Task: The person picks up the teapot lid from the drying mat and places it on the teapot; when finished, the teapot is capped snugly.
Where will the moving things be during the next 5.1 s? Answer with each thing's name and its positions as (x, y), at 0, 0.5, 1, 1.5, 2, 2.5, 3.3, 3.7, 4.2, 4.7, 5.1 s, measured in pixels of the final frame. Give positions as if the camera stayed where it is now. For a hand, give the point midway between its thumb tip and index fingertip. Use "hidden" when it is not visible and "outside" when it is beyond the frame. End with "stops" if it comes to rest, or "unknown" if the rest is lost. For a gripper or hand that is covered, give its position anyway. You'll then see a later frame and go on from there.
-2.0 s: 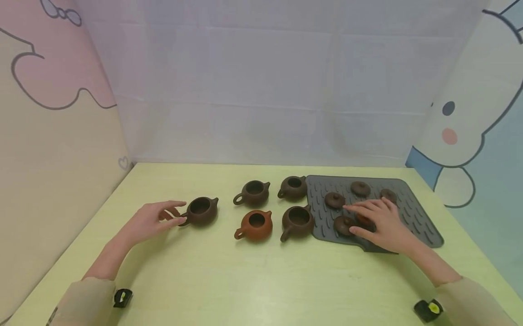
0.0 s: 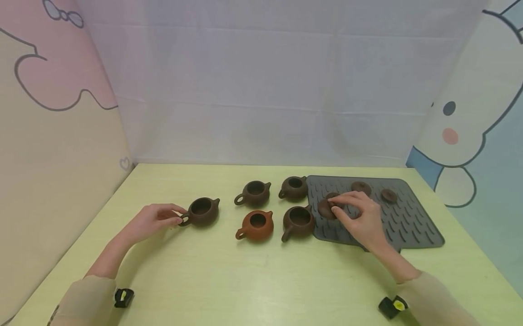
dark brown teapot lid: (328, 208) (298, 213) (266, 212) (235, 210) (213, 203) (200, 201) (199, 205) stops
right hand: (330, 205) (302, 208) (269, 207) (237, 206) (214, 199) (201, 196) (198, 200) (198, 202) (198, 202) (199, 202) (203, 205)

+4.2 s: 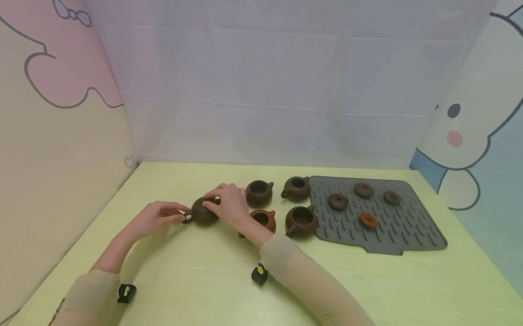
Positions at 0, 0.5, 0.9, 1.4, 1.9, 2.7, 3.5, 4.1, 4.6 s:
left hand: (185, 214) (186, 215) (183, 211) (187, 208) (206, 214) (231, 221) (238, 226) (240, 230) (241, 231)
right hand: (201, 201) (202, 200) (206, 203) (222, 209) (242, 216) (279, 217) (318, 208) (350, 207) (367, 213)

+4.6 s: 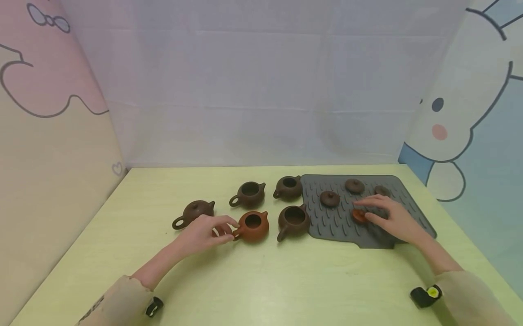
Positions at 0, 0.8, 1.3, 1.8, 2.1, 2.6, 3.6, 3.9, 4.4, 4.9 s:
red clay teapot lid: (360, 216) (360, 215) (348, 209) (329, 207) (313, 209) (295, 212) (261, 216) (256, 216) (253, 219) (253, 220)
right hand: (359, 209) (360, 212) (350, 208) (331, 207) (314, 208) (298, 210) (261, 214) (255, 214) (252, 217) (251, 218)

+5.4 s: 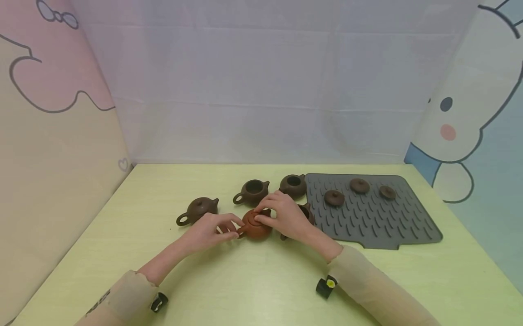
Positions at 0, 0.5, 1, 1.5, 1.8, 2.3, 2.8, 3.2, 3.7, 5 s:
dark brown teapot lid: (334, 197) (334, 197) (334, 197) (334, 197) (334, 197) (334, 197) (334, 197) (334, 198) (325, 196) (296, 214)
left hand: (239, 233) (238, 230) (237, 226) (246, 221) (257, 223) (275, 230) (280, 236) stops
right hand: (255, 216) (253, 215) (257, 212) (281, 200) (299, 192) (322, 183) (333, 191) (334, 193) (325, 193) (297, 210)

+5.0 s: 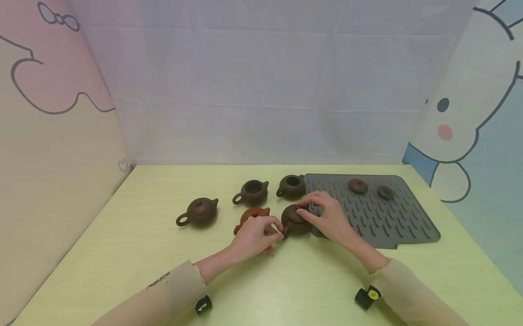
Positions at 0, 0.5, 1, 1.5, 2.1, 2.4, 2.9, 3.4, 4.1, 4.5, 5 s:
left hand: (281, 236) (281, 236) (281, 236) (267, 222) (242, 190) (239, 189) (238, 196) stops
right hand: (296, 210) (296, 210) (296, 211) (296, 212) (296, 212) (296, 212) (296, 212) (296, 212) (315, 191) (345, 172) (359, 177)

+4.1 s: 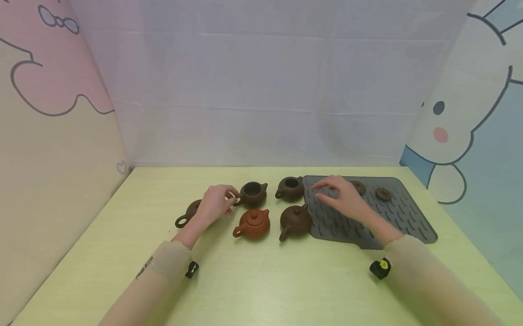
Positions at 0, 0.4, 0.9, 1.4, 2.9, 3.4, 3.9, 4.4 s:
dark brown teapot lid: (358, 187) (358, 187) (358, 187) (355, 187) (298, 160) (271, 169) (256, 179) (252, 188)
right hand: (314, 193) (344, 174) (357, 179) (357, 183) (299, 155) (271, 165) (256, 176) (250, 183)

